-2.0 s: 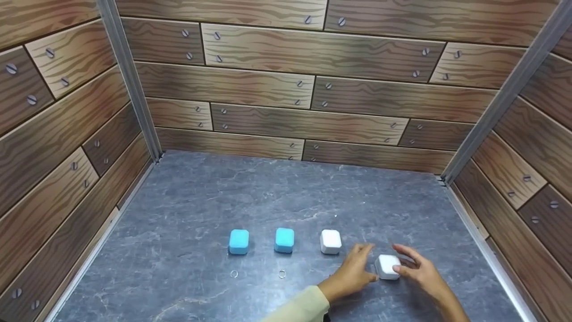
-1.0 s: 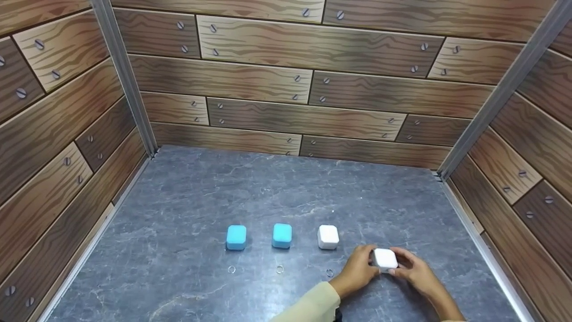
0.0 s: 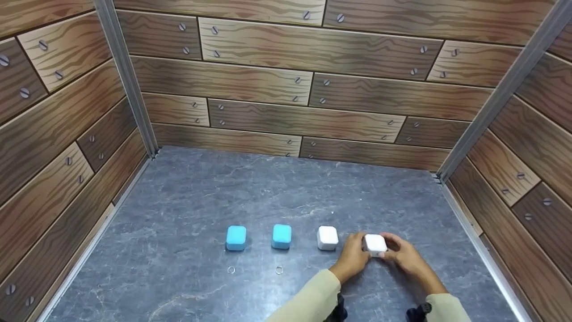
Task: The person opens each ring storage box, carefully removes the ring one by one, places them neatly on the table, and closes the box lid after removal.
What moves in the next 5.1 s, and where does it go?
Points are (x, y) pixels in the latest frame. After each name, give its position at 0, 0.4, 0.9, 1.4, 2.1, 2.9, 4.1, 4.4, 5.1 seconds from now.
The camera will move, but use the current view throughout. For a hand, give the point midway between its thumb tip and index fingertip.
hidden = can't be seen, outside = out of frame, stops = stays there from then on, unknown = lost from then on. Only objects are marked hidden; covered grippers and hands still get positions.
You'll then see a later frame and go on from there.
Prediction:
white ring box: (375, 245) (372, 240) (370, 237) stops
left hand: (375, 246) (371, 241) (366, 240) (365, 243) (365, 240) stops
right hand: (385, 245) (382, 240) (381, 236) (382, 233) (378, 232) (378, 230) (377, 235) stops

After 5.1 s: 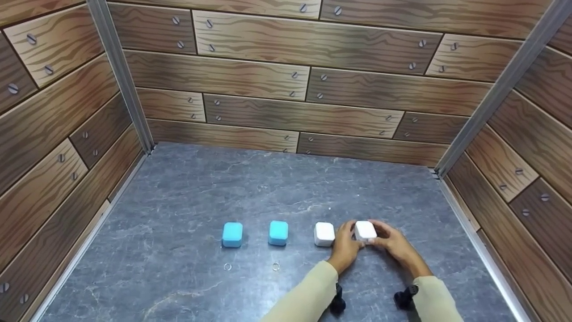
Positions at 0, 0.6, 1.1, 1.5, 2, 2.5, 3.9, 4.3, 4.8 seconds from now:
right hand: (374, 232) (375, 224) (376, 220) (380, 225) (377, 234) stops

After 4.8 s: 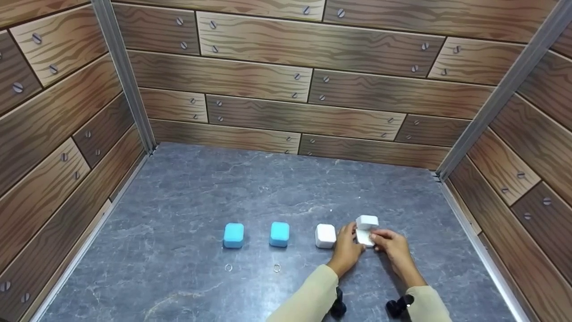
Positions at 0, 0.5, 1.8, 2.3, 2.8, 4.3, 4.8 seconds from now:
small metal ring: (371, 237) (375, 245) (372, 269) stops
right hand: (376, 235) (381, 244) (378, 268) (382, 256) (386, 237) (380, 221) (379, 224)

